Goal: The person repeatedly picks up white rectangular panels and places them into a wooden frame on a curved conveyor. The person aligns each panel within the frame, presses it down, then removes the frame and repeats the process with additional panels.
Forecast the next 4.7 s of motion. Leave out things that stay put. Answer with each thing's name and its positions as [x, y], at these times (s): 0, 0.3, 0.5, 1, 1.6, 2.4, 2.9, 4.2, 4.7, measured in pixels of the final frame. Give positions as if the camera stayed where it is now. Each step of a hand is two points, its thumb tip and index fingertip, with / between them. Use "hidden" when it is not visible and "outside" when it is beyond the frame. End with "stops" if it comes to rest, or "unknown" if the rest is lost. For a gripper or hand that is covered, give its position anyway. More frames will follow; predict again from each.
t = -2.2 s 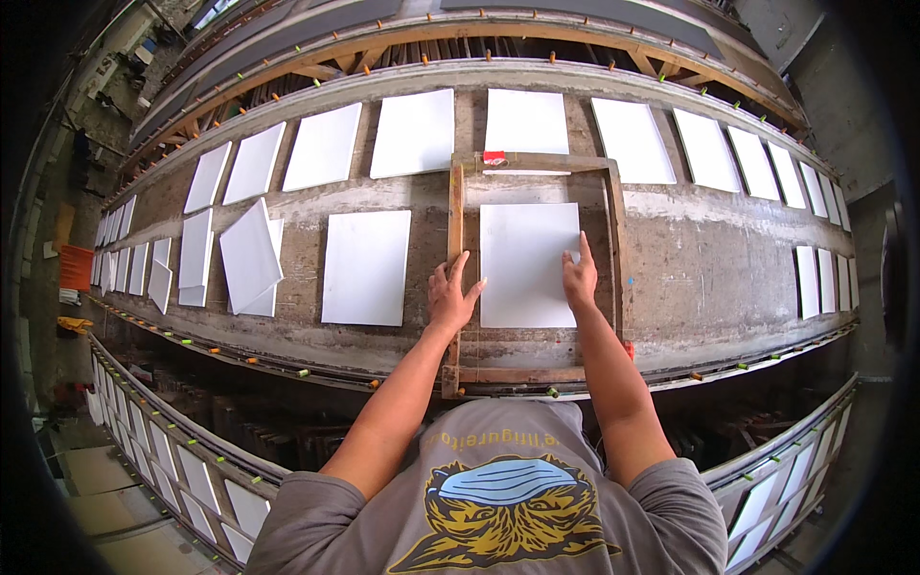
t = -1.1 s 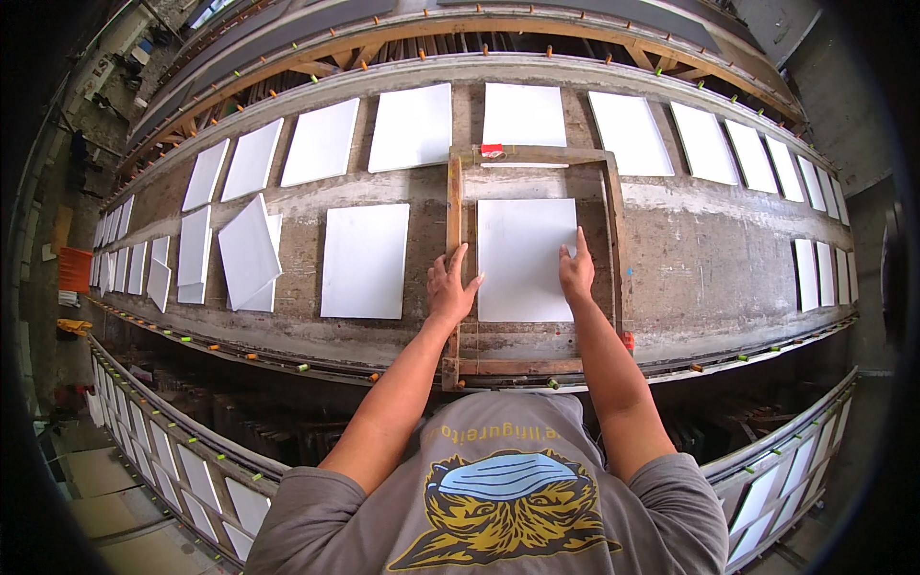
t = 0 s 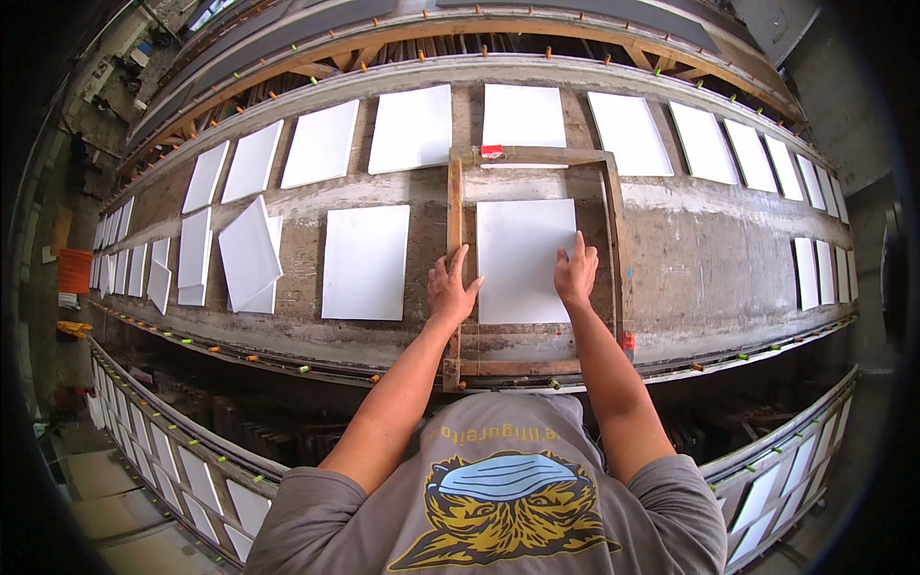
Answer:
right hand: [560, 252]/[580, 234] [561, 255]/[580, 237] [561, 255]/[580, 237] [561, 257]/[581, 238] [539, 275]/[560, 246] [508, 244]/[500, 211] [527, 265]/[534, 232] [497, 232]/[487, 207] [526, 240]/[536, 207]

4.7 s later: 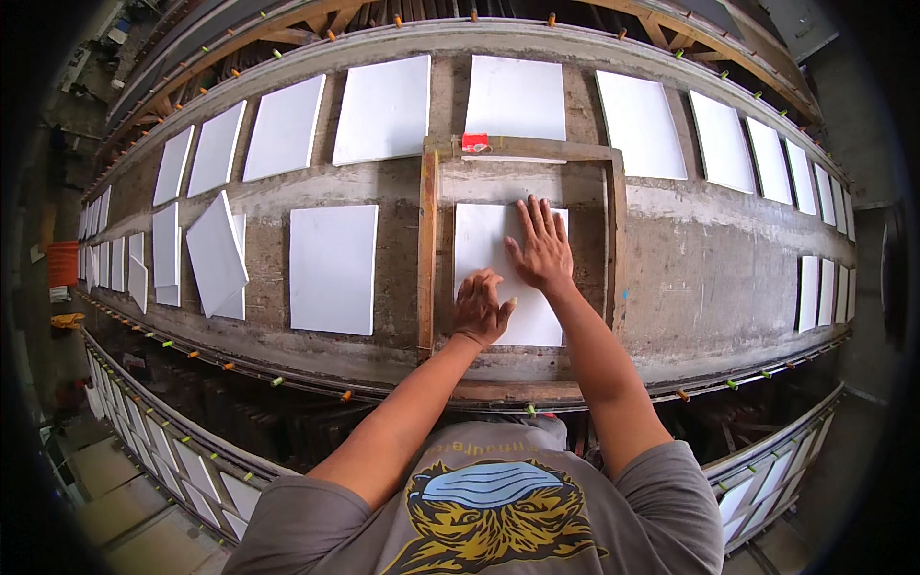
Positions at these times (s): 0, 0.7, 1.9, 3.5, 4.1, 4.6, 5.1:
wooden frame with red tag: [520, 264] [520, 264] [519, 264] [658, 270] [664, 276] stops
left hand: [516, 298]/[499, 278] [517, 292]/[500, 274] [429, 294]/[411, 288] [593, 302]/[571, 295] [600, 310]/[578, 298] [597, 304]/[576, 291] [605, 308]/[584, 290]
right hand: [510, 242]/[523, 204] [517, 294]/[538, 258] [600, 296]/[620, 281] [712, 292]/[724, 275] [712, 301]/[725, 284] stops

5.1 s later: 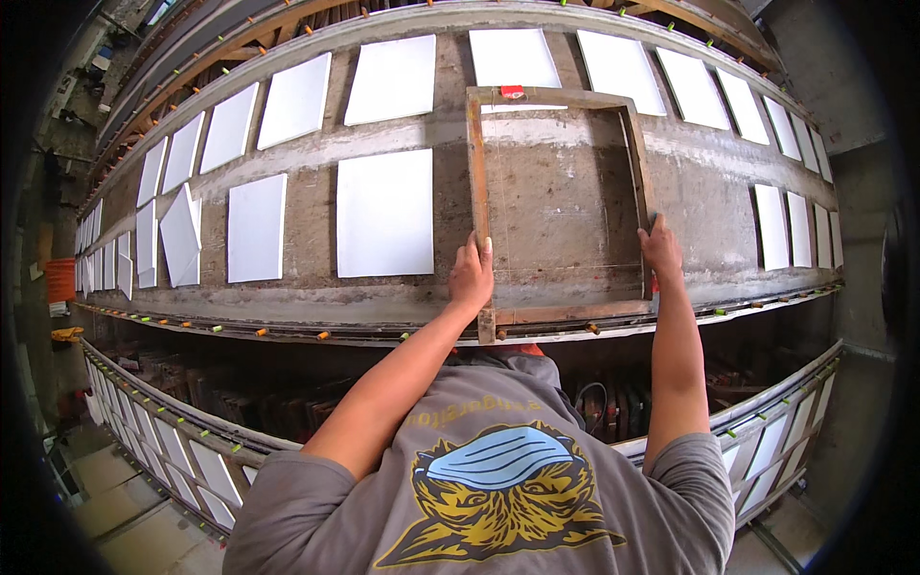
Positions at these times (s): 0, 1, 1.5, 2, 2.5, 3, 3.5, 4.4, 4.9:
white rectangular panel: [180, 233] [180, 233] [180, 233] [187, 236] [187, 236] [213, 209] [384, 128] [578, 172] [563, 198]
white rectangular panel: hidden hidden hidden hidden hidden hidden [319, 178] [388, 202] [371, 205]
left hand: [489, 244]/[474, 231] [389, 217]/[382, 214] [217, 262]/[215, 266] [192, 273]/[188, 281] [183, 276]/[198, 276] [202, 253]/[216, 239] [319, 218]/[320, 205] [357, 230]/[347, 230] [502, 176]/[475, 143]
right hand: [641, 230]/[658, 219] [439, 221]/[448, 185] [239, 264]/[246, 244] [219, 243]/[235, 228] [221, 232]/[228, 234] [273, 199]/[279, 196] [472, 142]/[475, 136] [664, 191]/[661, 190] [625, 138]/[624, 129]

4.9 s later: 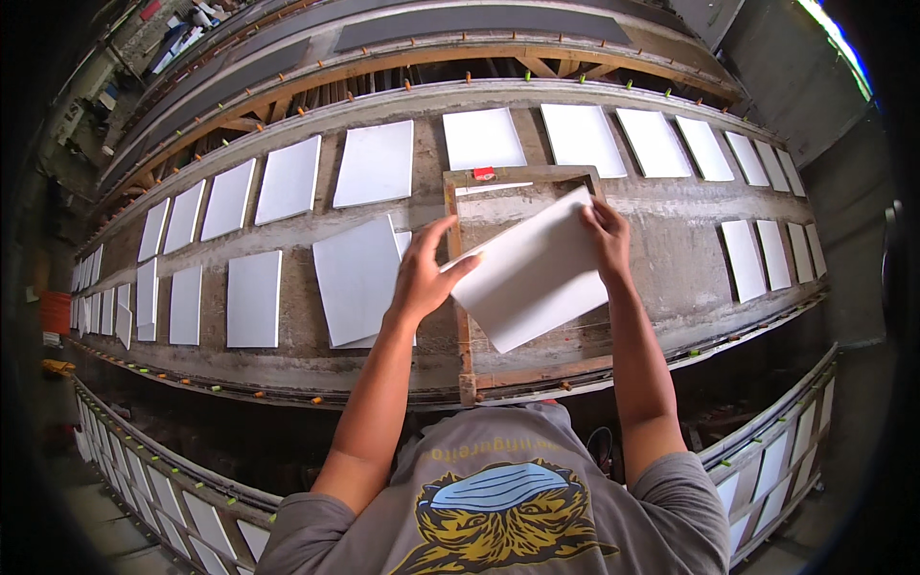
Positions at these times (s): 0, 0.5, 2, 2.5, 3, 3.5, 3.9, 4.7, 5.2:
white rectangular panel: [529, 270] [532, 253] [550, 240] [525, 273] stops
left hand: [471, 256]/[447, 227] [483, 263]/[482, 264] [456, 266]/[440, 260] [464, 285]/[441, 275] stops
right hand: [583, 208]/[584, 198] [571, 245]/[598, 223] [575, 229]/[594, 206] [551, 259]/[573, 234] [549, 263]/[572, 237] stops

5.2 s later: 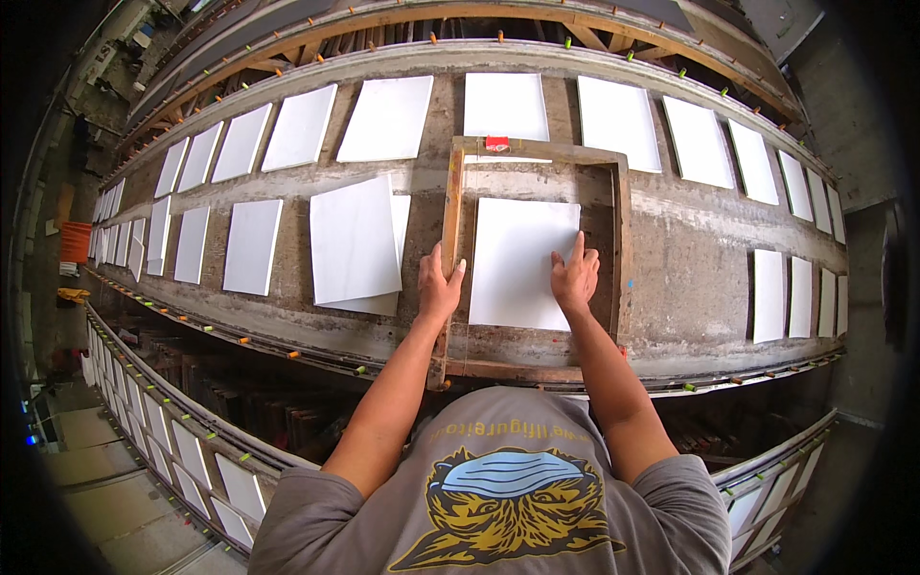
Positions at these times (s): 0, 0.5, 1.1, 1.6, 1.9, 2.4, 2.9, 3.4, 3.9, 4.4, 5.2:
wooden frame with red tag: [535, 262] [535, 262] [535, 262] [535, 262] [535, 262] [535, 262] [535, 262] [535, 262] [536, 266] [532, 269] [553, 237]
left hand: [462, 264]/[437, 243] [468, 264]/[442, 239] [524, 273]/[508, 240] [521, 275]/[506, 240] [520, 277]/[506, 242] [519, 276]/[506, 243] [520, 279]/[511, 245] [522, 295]/[515, 262] [456, 283]/[435, 264] [455, 285]/[438, 271] [455, 262]/[442, 255]
right hand: [556, 257]/[583, 234] [555, 258]/[584, 236] [537, 269]/[557, 237] [534, 242]/[560, 212] [536, 218]/[562, 189] [537, 233]/[560, 202] [532, 267]/[551, 234] [531, 280]/[546, 248] [621, 289]/[648, 278] [614, 301]/[629, 308] [635, 271]/[650, 271]

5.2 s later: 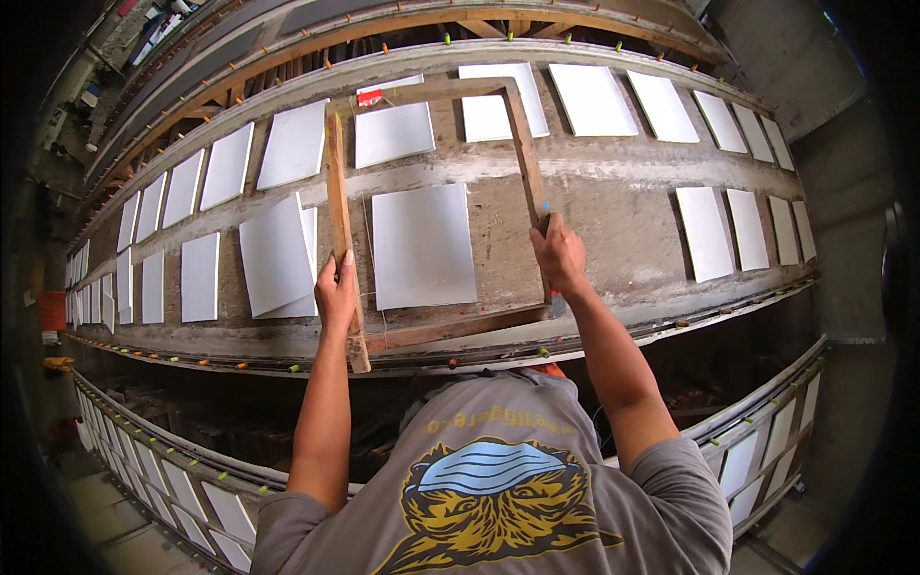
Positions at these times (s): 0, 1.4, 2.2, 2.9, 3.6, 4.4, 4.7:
wooden frame with red tag: [438, 216] [584, 233] [587, 226] stops
white rectangular panel: [704, 233] [704, 233] [704, 233] [699, 223] [726, 234] [777, 231] [787, 229]
left hand: [351, 255]/[345, 253] [517, 261]/[492, 253] [535, 257]/[516, 235] [689, 262]/[672, 246] [715, 255]/[695, 244] [778, 248]/[762, 239] [781, 254]/[765, 246]
right hand: [534, 231]/[552, 229] [648, 251]/[659, 248] [665, 248]/[673, 247] [708, 246]/[722, 246] [744, 247]/[759, 250] [787, 245]/[791, 253] [802, 240]/[805, 246]

